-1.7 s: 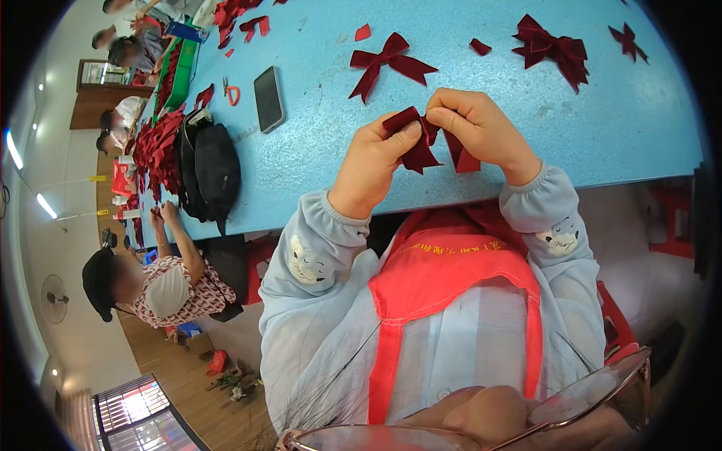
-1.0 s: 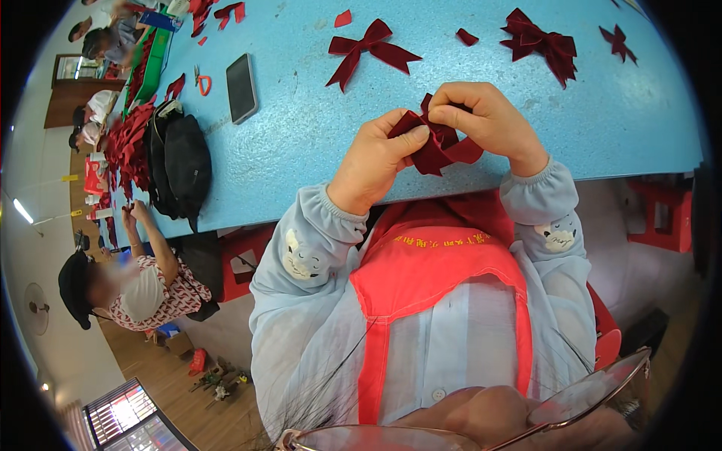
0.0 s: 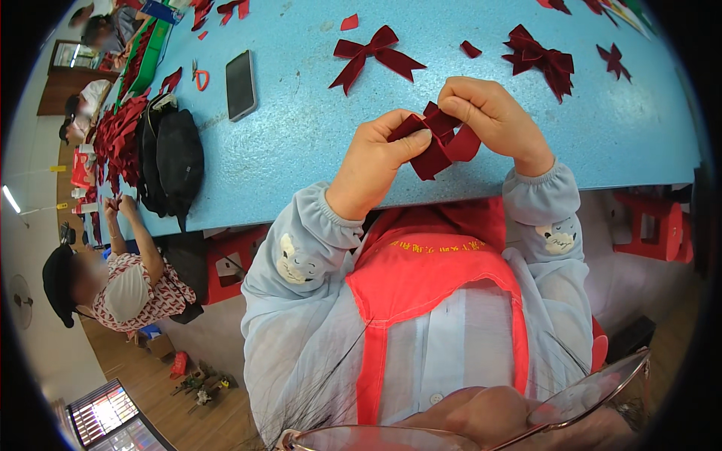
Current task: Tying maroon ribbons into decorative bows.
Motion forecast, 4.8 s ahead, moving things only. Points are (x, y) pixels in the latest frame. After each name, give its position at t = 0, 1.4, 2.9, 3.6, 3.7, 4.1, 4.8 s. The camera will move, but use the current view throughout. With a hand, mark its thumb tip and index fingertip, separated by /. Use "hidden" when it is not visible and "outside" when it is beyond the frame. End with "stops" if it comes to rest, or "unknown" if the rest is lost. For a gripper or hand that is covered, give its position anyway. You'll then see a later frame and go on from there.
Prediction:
maroon velvet ribbon strip: (437, 139) (437, 110) (433, 123) (445, 118) (444, 117) (452, 125) (444, 122)
left hand: (428, 133)/(434, 125) (415, 122)/(414, 95) (424, 125)/(430, 114) (436, 114)/(441, 112) (434, 113)/(441, 112) (444, 117)/(452, 119) (437, 119)/(443, 119)
right hand: (446, 108)/(450, 110) (459, 98)/(448, 79) (455, 117)/(458, 117) (455, 98)/(475, 114) (458, 104)/(475, 120) (454, 99)/(460, 110) (459, 114)/(465, 122)

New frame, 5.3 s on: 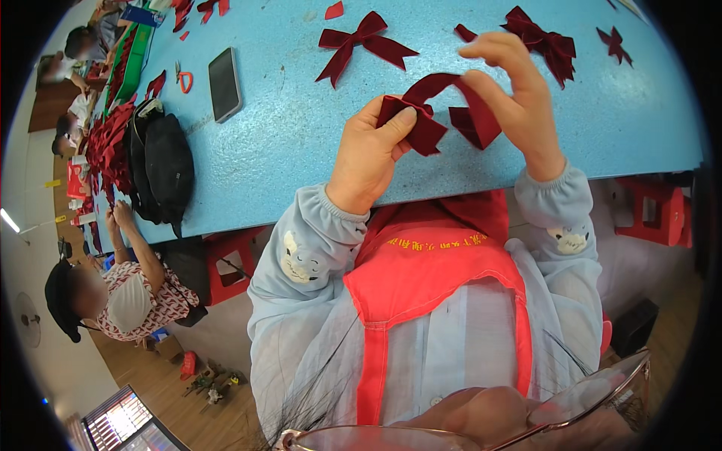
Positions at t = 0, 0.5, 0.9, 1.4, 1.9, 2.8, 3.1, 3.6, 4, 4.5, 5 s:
maroon velvet ribbon strip: (433, 110) (435, 111) (466, 119) (475, 134) (471, 137) (504, 136) (556, 106) (522, 157) (574, 343) (689, 207) (458, 88)
left hand: (411, 110)/(417, 103) (433, 118)/(437, 106) (468, 142)/(470, 116) (475, 156)/(474, 126) (468, 156)/(471, 137) (464, 119)/(483, 100) (489, 166)/(527, 165) (517, 83)/(528, 38) unknown
right hand: (477, 76)/(473, 65) (446, 134)/(443, 120) (479, 140)/(476, 129) (490, 158)/(491, 146) (485, 159)/(493, 151) (518, 111)/(499, 95) (588, 75)/(571, 66) (551, 166)/(533, 80) (580, 216)/(570, 100) unknown

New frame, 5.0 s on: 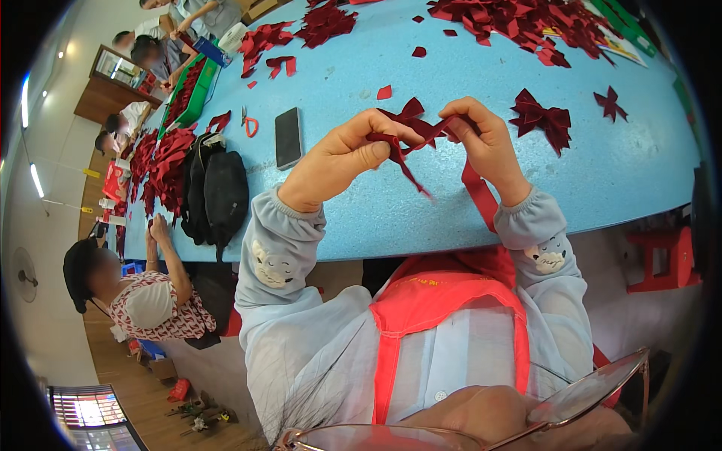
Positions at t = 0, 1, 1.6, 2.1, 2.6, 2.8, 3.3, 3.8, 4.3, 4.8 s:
maroon velvet ribbon strip: (426, 140) (450, 158) (444, 151) (445, 149) (442, 147) (439, 145) (427, 140) stops
left hand: (392, 146)/(405, 141) (438, 155)/(443, 144) (438, 142)/(439, 131) (434, 134)/(435, 125) (434, 128)/(436, 123) (431, 126)/(433, 122) (418, 123)/(419, 117) (415, 127)/(413, 119) (415, 128)/(417, 121) (408, 135)/(414, 129)
right hand: (452, 121)/(444, 114) (472, 136)/(462, 127) (459, 132)/(453, 124) (459, 130)/(454, 126) (453, 133)/(449, 131) (453, 132)/(447, 129) (445, 127)/(443, 119) (440, 130)/(435, 125) (442, 123)/(438, 119) (442, 131)/(440, 123)

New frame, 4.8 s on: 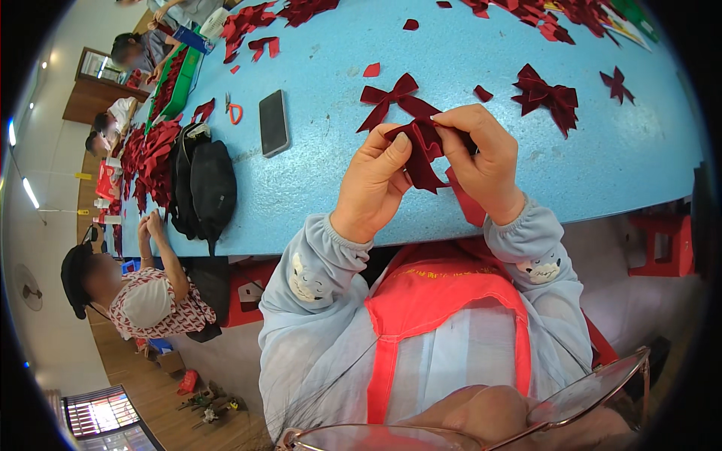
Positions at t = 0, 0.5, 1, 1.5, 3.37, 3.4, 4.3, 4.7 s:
left hand: (401, 134)/(409, 125) (401, 134)/(413, 128) (410, 144)/(422, 137) (404, 131)/(413, 124) (426, 162)/(423, 153) (428, 163)/(426, 155) (427, 143)/(427, 134) (418, 142)/(425, 133)
right hand: (448, 128)/(445, 118) (449, 134)/(445, 125) (456, 135)/(448, 123) (452, 149)/(433, 132) (454, 150)/(443, 132) (454, 148)/(444, 129) (461, 131)/(450, 126) (454, 130)/(447, 128)

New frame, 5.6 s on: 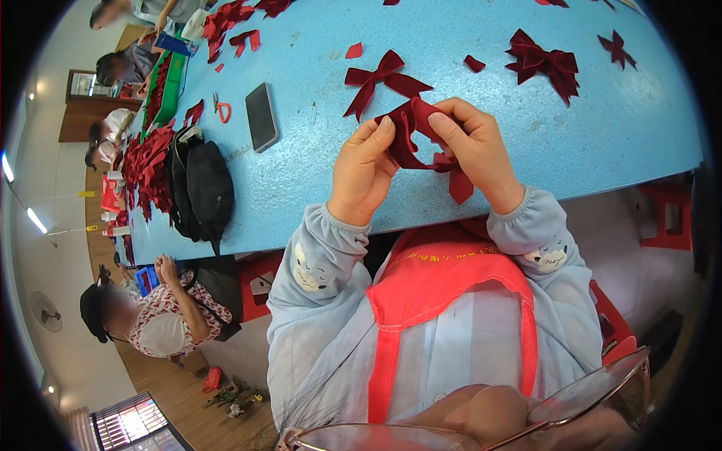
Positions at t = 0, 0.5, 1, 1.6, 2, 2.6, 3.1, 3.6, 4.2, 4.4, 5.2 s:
maroon velvet ribbon strip: (411, 126) (432, 134) (415, 132) (423, 133) (416, 135) (418, 125) (391, 113) (399, 115) (391, 124) (388, 129) (393, 130)
left hand: (389, 122)/(401, 116) (421, 140)/(411, 105) (407, 131)/(401, 98) (411, 133)/(412, 108) (397, 132)/(410, 119) (403, 126)/(412, 111) (377, 109)/(379, 100) (383, 113)/(384, 106) (378, 121)/(385, 103) (375, 127)/(386, 109) (383, 123)/(396, 111)
right hand: (437, 116)/(429, 114) (438, 110)/(433, 106) (433, 121)/(431, 115) (448, 107)/(438, 101) (446, 115)/(439, 103) (433, 97)/(426, 92) (405, 95)/(399, 97) (409, 95)/(404, 98) (410, 107)/(409, 103) (408, 115)/(402, 105) (423, 129)/(398, 115)

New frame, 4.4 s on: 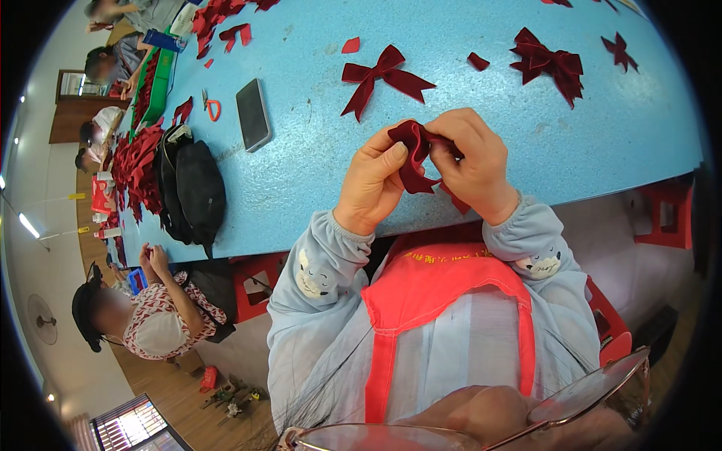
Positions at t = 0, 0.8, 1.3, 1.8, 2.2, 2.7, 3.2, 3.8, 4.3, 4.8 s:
maroon velvet ribbon strip: (415, 149) (420, 150) (421, 148) (434, 146) (445, 153) (458, 147) (442, 143) (447, 132) (438, 159) (463, 146)
left hand: (400, 146)/(411, 123) (409, 142)/(421, 126) (413, 141)/(422, 119) (426, 150)/(426, 118) (438, 170)/(431, 120) (454, 157)/(448, 117) (440, 142)/(441, 114) (440, 138)/(439, 106) (436, 157)/(441, 135) (447, 136)/(450, 121)
right hand: (439, 135)/(436, 124) (454, 150)/(430, 135) (450, 138)/(430, 122) (456, 120)/(446, 125) (459, 122)/(453, 130) (466, 131)/(471, 121) (465, 146)/(452, 131) (458, 125)/(454, 112) (458, 146)/(451, 136) (475, 155)/(471, 126)

